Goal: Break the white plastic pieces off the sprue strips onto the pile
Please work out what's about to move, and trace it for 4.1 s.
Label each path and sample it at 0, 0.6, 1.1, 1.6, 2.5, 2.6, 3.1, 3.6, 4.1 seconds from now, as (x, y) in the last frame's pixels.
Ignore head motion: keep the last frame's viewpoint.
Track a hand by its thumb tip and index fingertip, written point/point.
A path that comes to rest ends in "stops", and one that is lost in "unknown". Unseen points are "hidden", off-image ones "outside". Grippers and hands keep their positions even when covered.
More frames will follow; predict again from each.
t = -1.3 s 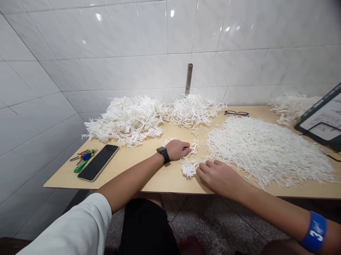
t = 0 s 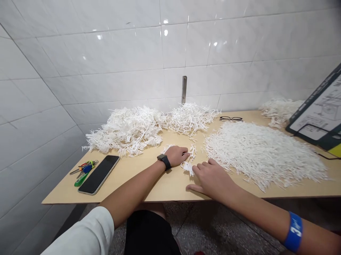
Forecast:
white plastic sprue strip bunch: (188, 168) (190, 180) (193, 189) (188, 172) (183, 176) (185, 175) (197, 170) (202, 168) (200, 171)
left hand: (190, 154)/(184, 158) (192, 155)/(186, 159) (193, 156)/(187, 159) (192, 155)/(187, 159) (192, 155)/(186, 159) (192, 155)/(185, 159) (192, 154)/(192, 152) (195, 154)/(197, 149) (200, 167)/(202, 165)
right hand: (189, 182)/(198, 174) (206, 198)/(203, 205) (204, 210)/(210, 226) unknown

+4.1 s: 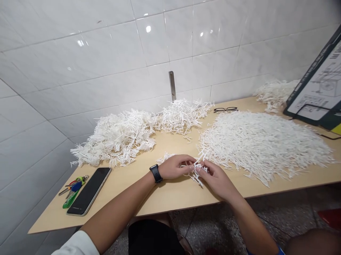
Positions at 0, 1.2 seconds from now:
white plastic sprue strip bunch: (198, 171) (185, 170)
left hand: (195, 169)/(198, 166) (195, 167)/(194, 155)
right hand: (197, 168)/(197, 171) (199, 172)/(207, 178)

